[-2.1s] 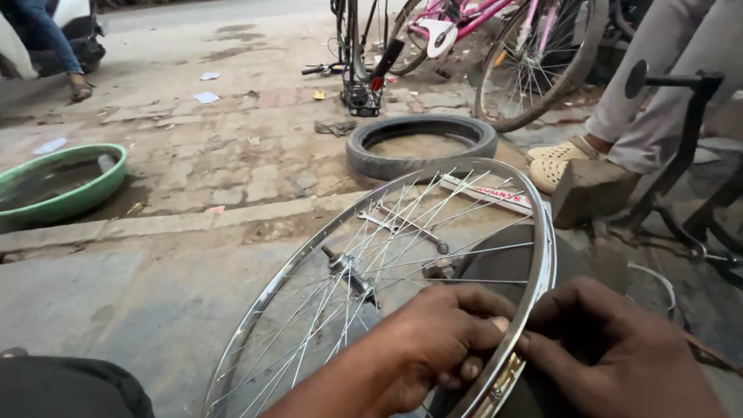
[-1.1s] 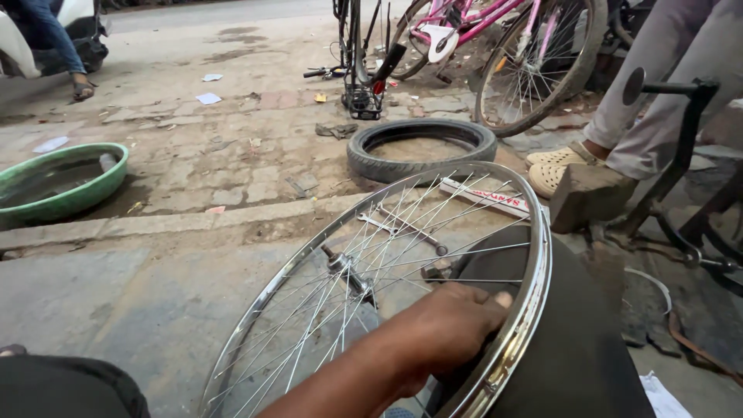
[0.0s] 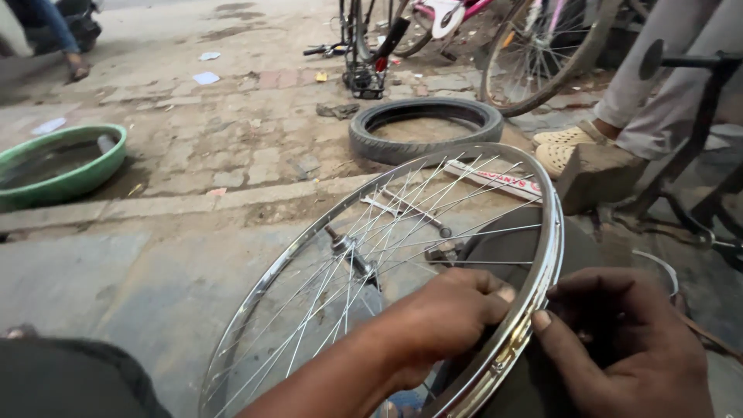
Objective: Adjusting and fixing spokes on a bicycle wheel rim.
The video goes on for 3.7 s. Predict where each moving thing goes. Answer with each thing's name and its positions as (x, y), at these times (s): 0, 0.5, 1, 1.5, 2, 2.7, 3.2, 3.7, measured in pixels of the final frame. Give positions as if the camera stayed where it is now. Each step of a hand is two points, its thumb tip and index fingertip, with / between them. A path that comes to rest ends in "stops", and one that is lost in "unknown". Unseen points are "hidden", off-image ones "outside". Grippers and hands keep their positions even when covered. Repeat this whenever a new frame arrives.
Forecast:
chrome spoked bicycle wheel: (369, 273) (362, 272) (365, 276) (366, 273) (366, 273) (361, 276) (313, 219) (284, 184)
left hand: (515, 295)/(520, 320) (513, 285)/(517, 321) (503, 292)/(510, 327) (507, 294)/(511, 323) (503, 288)/(507, 319) (500, 305)/(477, 286) unknown
right hand: (540, 320)/(566, 290) (517, 319)/(543, 290) (515, 319)/(548, 291) (514, 315)/(546, 288) (517, 312)/(547, 287) (547, 319)/(566, 294) (419, 216)/(433, 221) (335, 188)/(346, 215)

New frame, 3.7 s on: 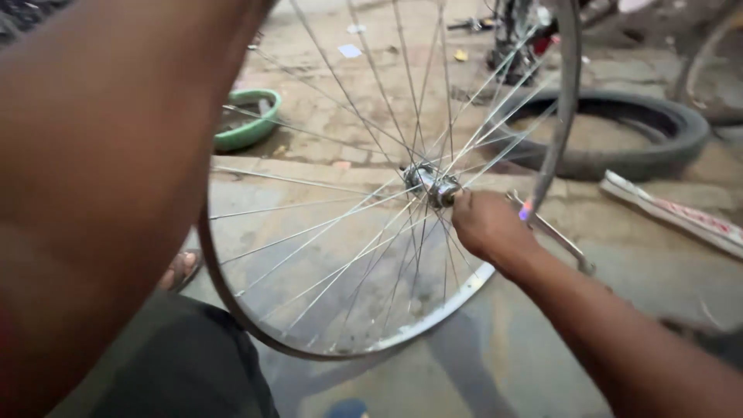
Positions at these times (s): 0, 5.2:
chrome spoked bicycle wheel: (406, 174) (434, 188)
right hand: (461, 188)/(466, 219) (462, 78)/(504, 92)

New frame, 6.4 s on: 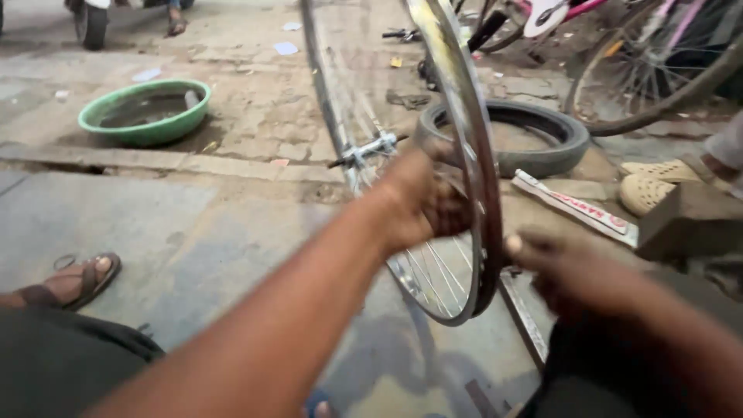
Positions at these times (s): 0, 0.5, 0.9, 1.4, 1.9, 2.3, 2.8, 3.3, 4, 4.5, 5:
chrome spoked bicycle wheel: (395, 149) (402, 192) (458, 334) (480, 324) (481, 314) (491, 308) (441, 299) (370, 257) (369, 259) (372, 264) (376, 267)
left hand: (452, 151)/(478, 178) (443, 164)/(493, 179) outside (623, 381)/(620, 379) (659, 350)/(650, 400) (668, 344)/(665, 394) (609, 327)/(592, 348) (486, 326)/(494, 324) (477, 330)/(486, 310) (492, 329)/(486, 314) (455, 305)/(445, 308)
right hand: (498, 238)/(490, 252) (616, 219)/(606, 252) (618, 276)/(606, 265) (677, 347)/(653, 310) outside/(713, 408) outside/(711, 415) (624, 343)/(636, 326) (517, 306)/(506, 310) (503, 340)/(493, 347) (506, 332)/(497, 338) (516, 332)/(505, 340)

